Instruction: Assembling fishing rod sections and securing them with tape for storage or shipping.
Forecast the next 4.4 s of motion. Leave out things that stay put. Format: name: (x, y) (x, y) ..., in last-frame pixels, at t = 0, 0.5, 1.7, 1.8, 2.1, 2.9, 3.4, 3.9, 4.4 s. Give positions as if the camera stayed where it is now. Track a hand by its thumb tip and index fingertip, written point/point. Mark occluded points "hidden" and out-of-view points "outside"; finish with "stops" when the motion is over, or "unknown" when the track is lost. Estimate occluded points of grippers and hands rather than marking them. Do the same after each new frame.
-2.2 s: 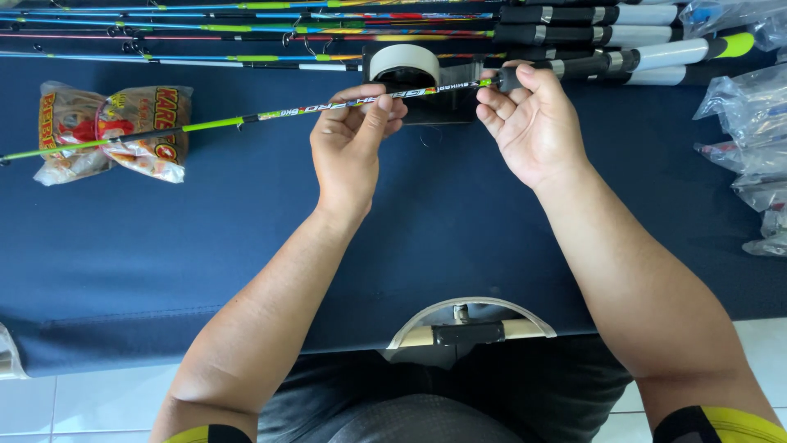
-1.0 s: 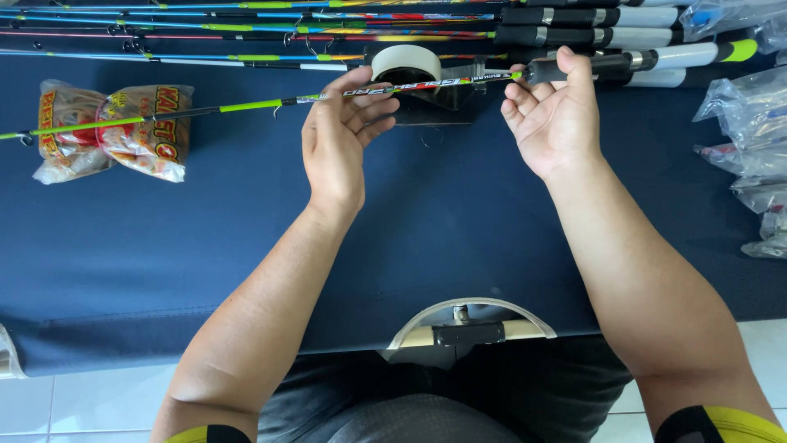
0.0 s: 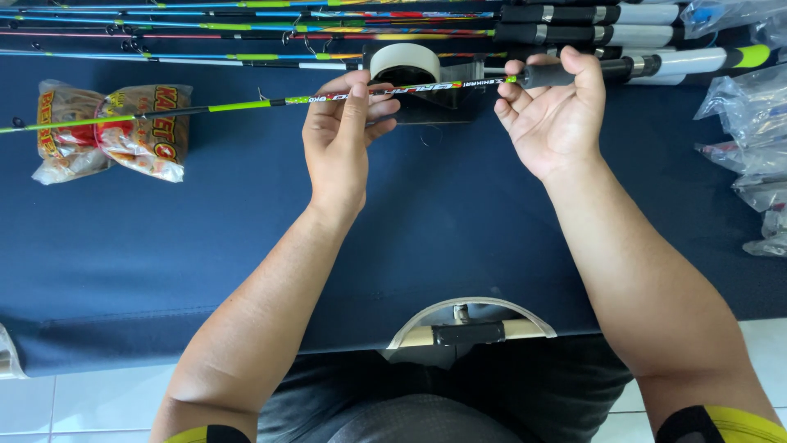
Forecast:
left hand: (359, 89)/(365, 77) (351, 87)/(363, 78) (343, 87)/(376, 88) (341, 86)/(375, 88) (342, 86)/(364, 91) (335, 85)/(360, 85) (340, 83)/(365, 79) (356, 88)/(368, 74) (366, 93)/(364, 85)
right hand: (567, 55)/(533, 63) (554, 66)/(529, 63) (530, 78)/(504, 69) (530, 77)/(503, 69) (529, 77)/(504, 68) (541, 77)/(515, 62) (550, 60)/(523, 63) (540, 63)/(527, 65) (534, 66)/(521, 68)

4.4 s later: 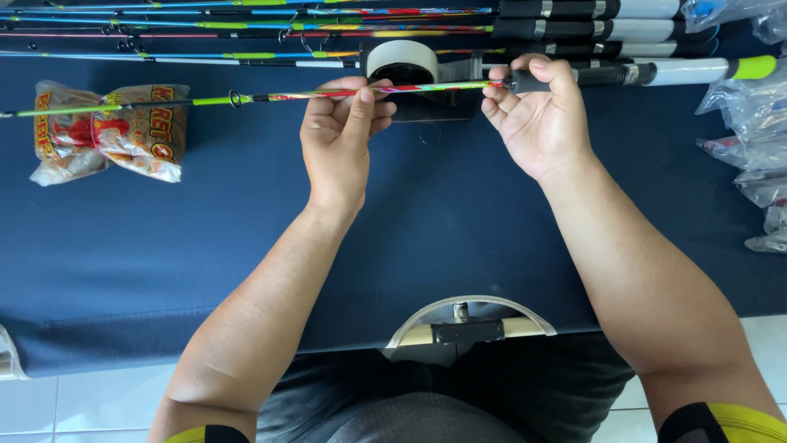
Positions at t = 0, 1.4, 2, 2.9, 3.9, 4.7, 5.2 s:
lime-green fishing rod with multicolored print and black-white handle: (393, 89) (393, 98) (399, 85) (380, 102) (353, 108) (362, 80) (376, 32)
left hand: (365, 92)/(363, 84) (348, 85)/(360, 96) (308, 85)/(339, 70) (375, 99)/(377, 89) (364, 98)/(370, 98) (347, 92)/(353, 92) (358, 106)/(342, 87)
right hand: (534, 65)/(521, 67) (530, 57)/(518, 68) (545, 47)/(528, 64) (517, 61)/(499, 81) (439, 130)/(441, 113) (490, 86)/(481, 64) (514, 62)/(510, 34)

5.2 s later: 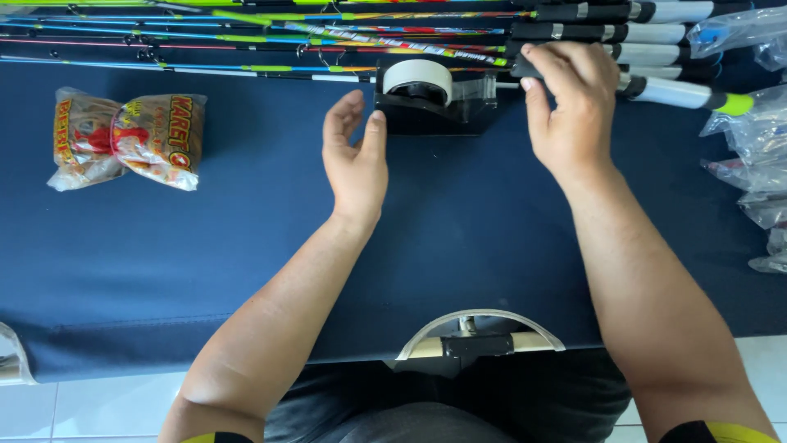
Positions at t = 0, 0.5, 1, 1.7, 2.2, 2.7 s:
left hand: (375, 114)/(360, 96) (389, 124)/(378, 101) (389, 127)/(377, 101) (393, 127)/(377, 101) stops
right hand: (529, 76)/(525, 49) (524, 61)/(515, 35) (520, 65)/(506, 37) (521, 66)/(505, 38) (521, 73)/(499, 41) (536, 89)/(527, 60)

